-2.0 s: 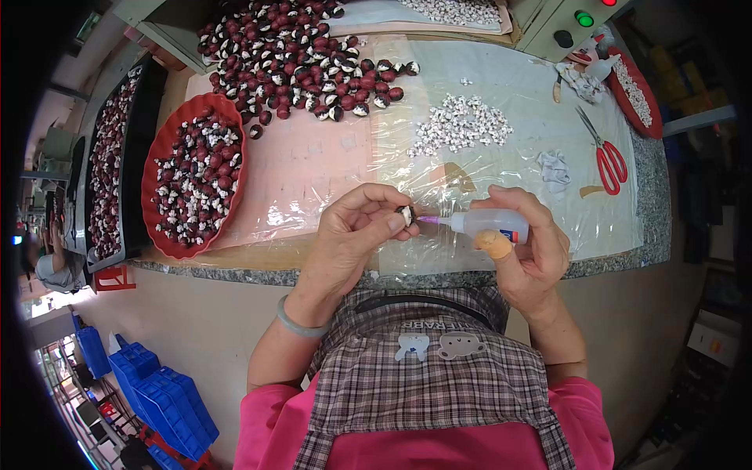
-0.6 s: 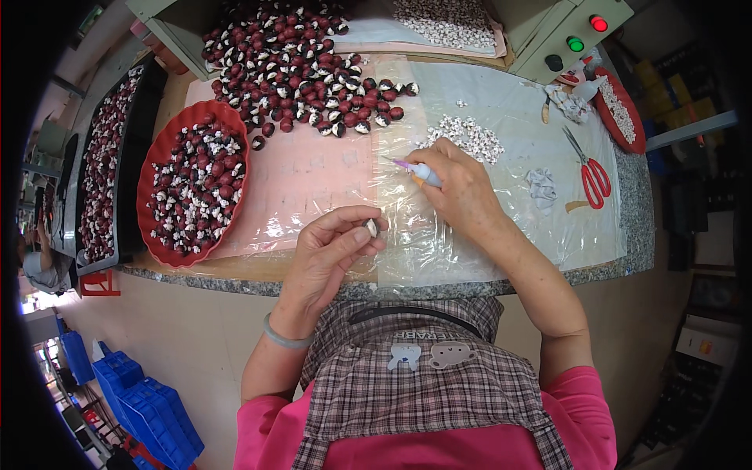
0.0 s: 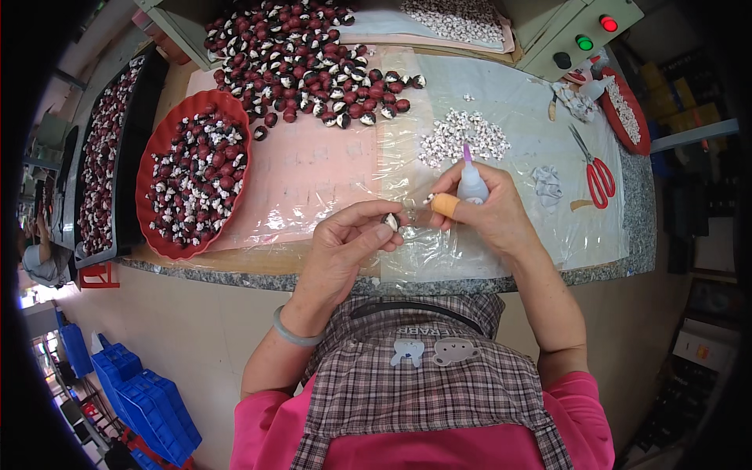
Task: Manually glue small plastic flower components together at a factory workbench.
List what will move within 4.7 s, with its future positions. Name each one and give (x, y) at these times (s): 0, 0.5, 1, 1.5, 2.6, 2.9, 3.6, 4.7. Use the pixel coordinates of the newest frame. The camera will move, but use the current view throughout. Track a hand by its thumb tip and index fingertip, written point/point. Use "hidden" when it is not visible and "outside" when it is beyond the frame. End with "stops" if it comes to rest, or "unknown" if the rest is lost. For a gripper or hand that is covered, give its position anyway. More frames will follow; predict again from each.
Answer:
glue bottle with purple nozzle: (471, 183) (462, 222) (456, 226) (485, 225) (506, 205) (512, 217) (500, 226) (511, 163)
dark red and white flower bud: (390, 222) (407, 227) (406, 225) hidden hidden hidden hidden hidden
dark red and white flower bud: (343, 120) (343, 120) (343, 120) (343, 121) (417, 215) (419, 218) (420, 222) (407, 215)
small white flower piece: (429, 199) (417, 226) (413, 224) hidden hidden hidden hidden hidden
left hand: (387, 228)/(396, 205) (405, 237)/(409, 209) (408, 234)/(412, 212) (337, 131)/(345, 114) (413, 222)/(423, 201) (413, 225)/(419, 202) (416, 230)/(424, 206) (402, 222)/(412, 200)
right hand: (437, 198)/(438, 195) (428, 230)/(429, 224) (423, 229)/(423, 221) (457, 231)/(450, 211) (493, 213)/(507, 177) (508, 223)/(520, 176) (490, 234)/(508, 185) (497, 169)/(498, 151)

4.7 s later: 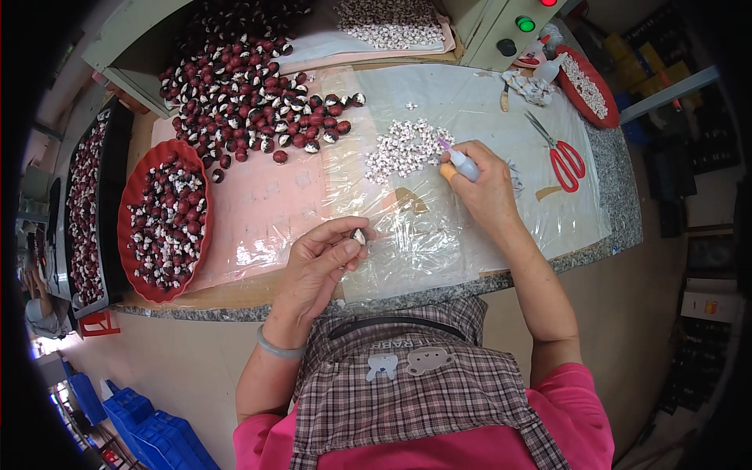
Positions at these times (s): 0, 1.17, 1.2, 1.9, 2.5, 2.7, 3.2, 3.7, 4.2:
glue bottle with purple nozzle: (463, 163) (435, 240) (435, 240) (420, 253) (442, 243) (446, 247) (439, 230) (452, 236) (444, 238)
dark red and white flower bud: (357, 236) (372, 243) (373, 243) (369, 250) hidden hidden hidden hidden hidden
dark red and white flower bud: (280, 156) (280, 156) (280, 156) (280, 156) (280, 156) (281, 156) (344, 230) (363, 245) (366, 244)
small white flower piece: hidden (390, 243) (389, 243) (376, 248) hidden hidden hidden hidden hidden
left hand: (354, 243)/(363, 219) (373, 252)/(381, 230) (375, 253)/(382, 232) (373, 258)/(379, 235) (251, 184)/(256, 166) (278, 166)/(282, 150) (336, 234)/(349, 212) (352, 249)/(363, 229) (357, 249)/(366, 227)
right hand: (449, 172)/(449, 154) (399, 248)/(406, 240) (398, 248)/(407, 241) (389, 252)/(388, 244) (407, 253)/(406, 233) (412, 257)/(411, 237) (430, 241)/(428, 214) (453, 243)/(458, 194) (442, 242)/(445, 200)

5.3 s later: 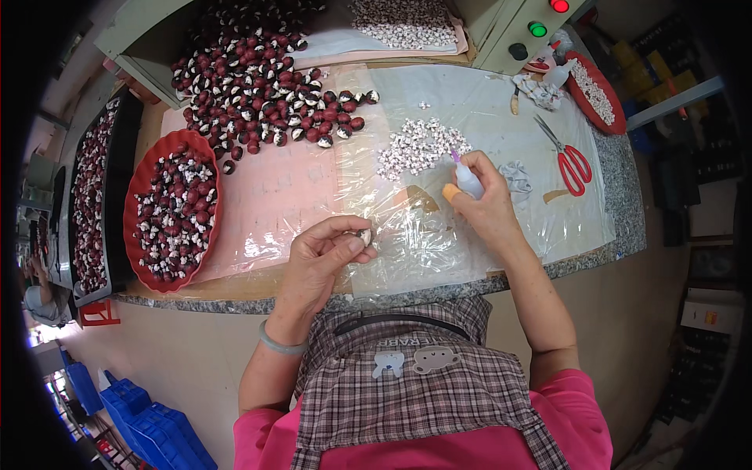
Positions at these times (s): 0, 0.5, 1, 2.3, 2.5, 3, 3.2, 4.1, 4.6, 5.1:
glue bottle with purple nozzle: (468, 179) (428, 162) (455, 190) (434, 233) (448, 230) (457, 231) (459, 221) (472, 215) (467, 231) (460, 234)
dark red and white flower bud: (364, 237) (366, 238) (368, 234) (368, 225) (310, 188) hidden hidden hidden hidden hidden
dark red and white flower bud: (325, 141) (325, 141) (325, 141) (325, 141) (325, 141) (325, 155) (325, 162) (381, 229) (383, 236) (384, 237)
small white flower piece: hidden hidden (413, 202) (375, 226) hidden hidden hidden hidden hidden hidden
left hand: (358, 240)/(365, 223) (360, 242)/(368, 225) (365, 239)/(371, 220) (365, 234)/(367, 206) (321, 196)/(325, 171) (325, 150)/(330, 135) (326, 167)/(330, 154) (374, 232)/(389, 215) (375, 232)/(385, 221) (376, 233)/(387, 222)
right hand: (448, 187)/(451, 172) (418, 169)/(423, 156) (420, 204)/(417, 195) (406, 244)/(401, 222) (411, 239)/(405, 215) (423, 238)/(419, 220) (435, 231)/(440, 202) (458, 222)/(470, 184) (461, 235)/(471, 189) (444, 246)/(459, 199)

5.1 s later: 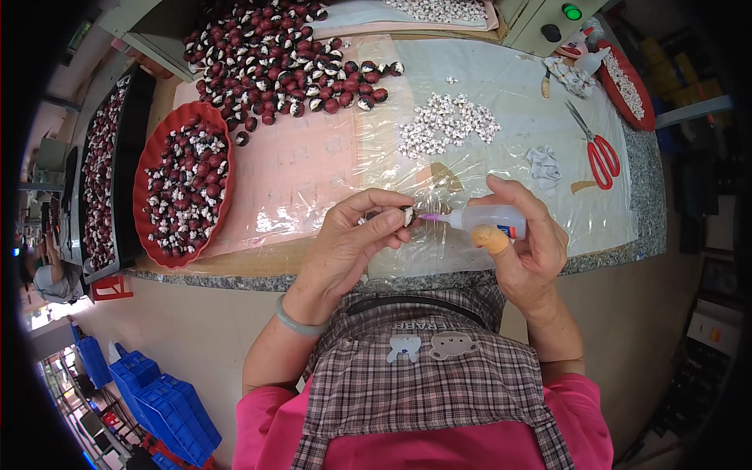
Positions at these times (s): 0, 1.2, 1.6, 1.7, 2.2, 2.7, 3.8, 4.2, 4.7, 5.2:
glue bottle with purple nozzle: (488, 220) (503, 142) (496, 151) (501, 163) (472, 201) (470, 216) (493, 216) (490, 214) (502, 203) (503, 217)
dark red and white flower bud: (405, 216) (390, 204) (393, 208) (393, 208) (406, 209) (414, 218) hidden hidden hidden hidden
dark red and white flower bud: (364, 102) (364, 102) (364, 102) (364, 102) (364, 102) (364, 102) (364, 102) (362, 109) (401, 200) (405, 211)
left hand: (397, 212)/(409, 201) (384, 208)/(392, 191) (386, 211)/(396, 192) (388, 210)/(399, 194) (404, 216)/(416, 196) (414, 229)/(421, 205) (361, 109)/(359, 94) (374, 116)/(370, 105) (388, 197)/(405, 184) (397, 208)/(411, 198)
right hand: (470, 231)/(489, 181) (492, 144)/(502, 135) (484, 154)/(492, 142) (475, 168)/(478, 163) (437, 212)/(439, 206) (433, 219)/(433, 212) (459, 218)/(458, 202) (458, 221)/(456, 201) (485, 212)/(486, 181) (493, 222)/(508, 170)

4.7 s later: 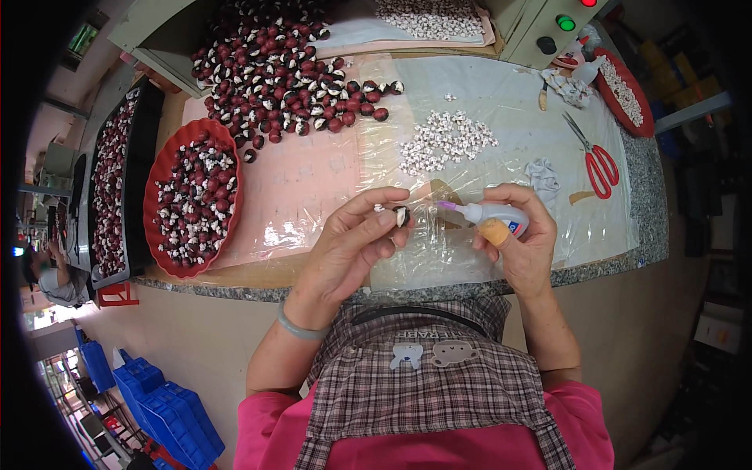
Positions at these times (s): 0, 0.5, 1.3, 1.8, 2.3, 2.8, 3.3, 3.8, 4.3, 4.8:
glue bottle with purple nozzle: (497, 217) (496, 231) (485, 235) (519, 176) (488, 165) (499, 181) (477, 226) (470, 244) (492, 231) (498, 232)
dark red and white flower bud: (399, 216) (404, 227) (407, 229) (395, 225) (394, 228) (401, 227) (412, 232) (417, 237) hidden hidden
small white flower piece: hidden hidden hidden hidden hidden (463, 188) (427, 231) (424, 236) hidden hidden
left hand: (388, 214)/(405, 201) (396, 224)/(410, 214) (399, 225)/(412, 217) (389, 227)/(399, 209) (389, 232)/(399, 212) (393, 227)/(408, 212) (409, 239)/(417, 220) (416, 245)/(421, 224) (238, 196)/(237, 176) (317, 145)/(321, 125)
right hand: (480, 226)/(481, 197) (487, 236)/(501, 186) (469, 244)/(486, 196) (507, 186)/(516, 161) (482, 165)/(483, 151) (472, 192)/(469, 187) (437, 235)/(437, 226) (433, 243)/(434, 237) (454, 231)/(453, 209) (462, 231)/(460, 215)

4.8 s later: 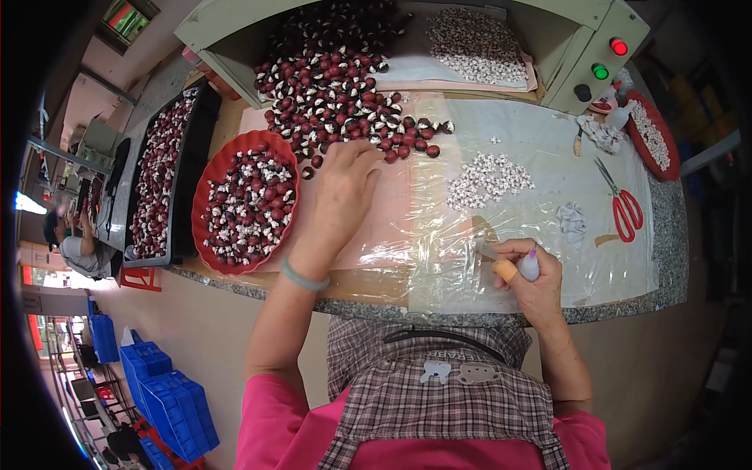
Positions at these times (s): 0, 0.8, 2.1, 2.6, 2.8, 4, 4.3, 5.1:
glue bottle with purple nozzle: (529, 267) (522, 259) (526, 264) (520, 265) (527, 262) (511, 209) (497, 217) (507, 226)
dark red and white flower bud: (390, 156) (408, 194) (447, 258) (450, 260) (446, 258) (429, 256) (431, 255) (434, 252)
left hand: (374, 173)/(380, 155) (405, 198)/(410, 189) (442, 262)/(449, 243) (444, 263)/(453, 246) (438, 260)/(449, 243) (423, 259)/(433, 244) (426, 259)/(437, 239) (428, 255)/(439, 237)
right hand: (497, 264)/(496, 249) (503, 264)/(513, 237) (519, 271)/(535, 232) (508, 276)/(526, 237) (516, 270)/(533, 236) (498, 214)/(496, 202) (491, 224)/(492, 208) (493, 227)/(491, 214)

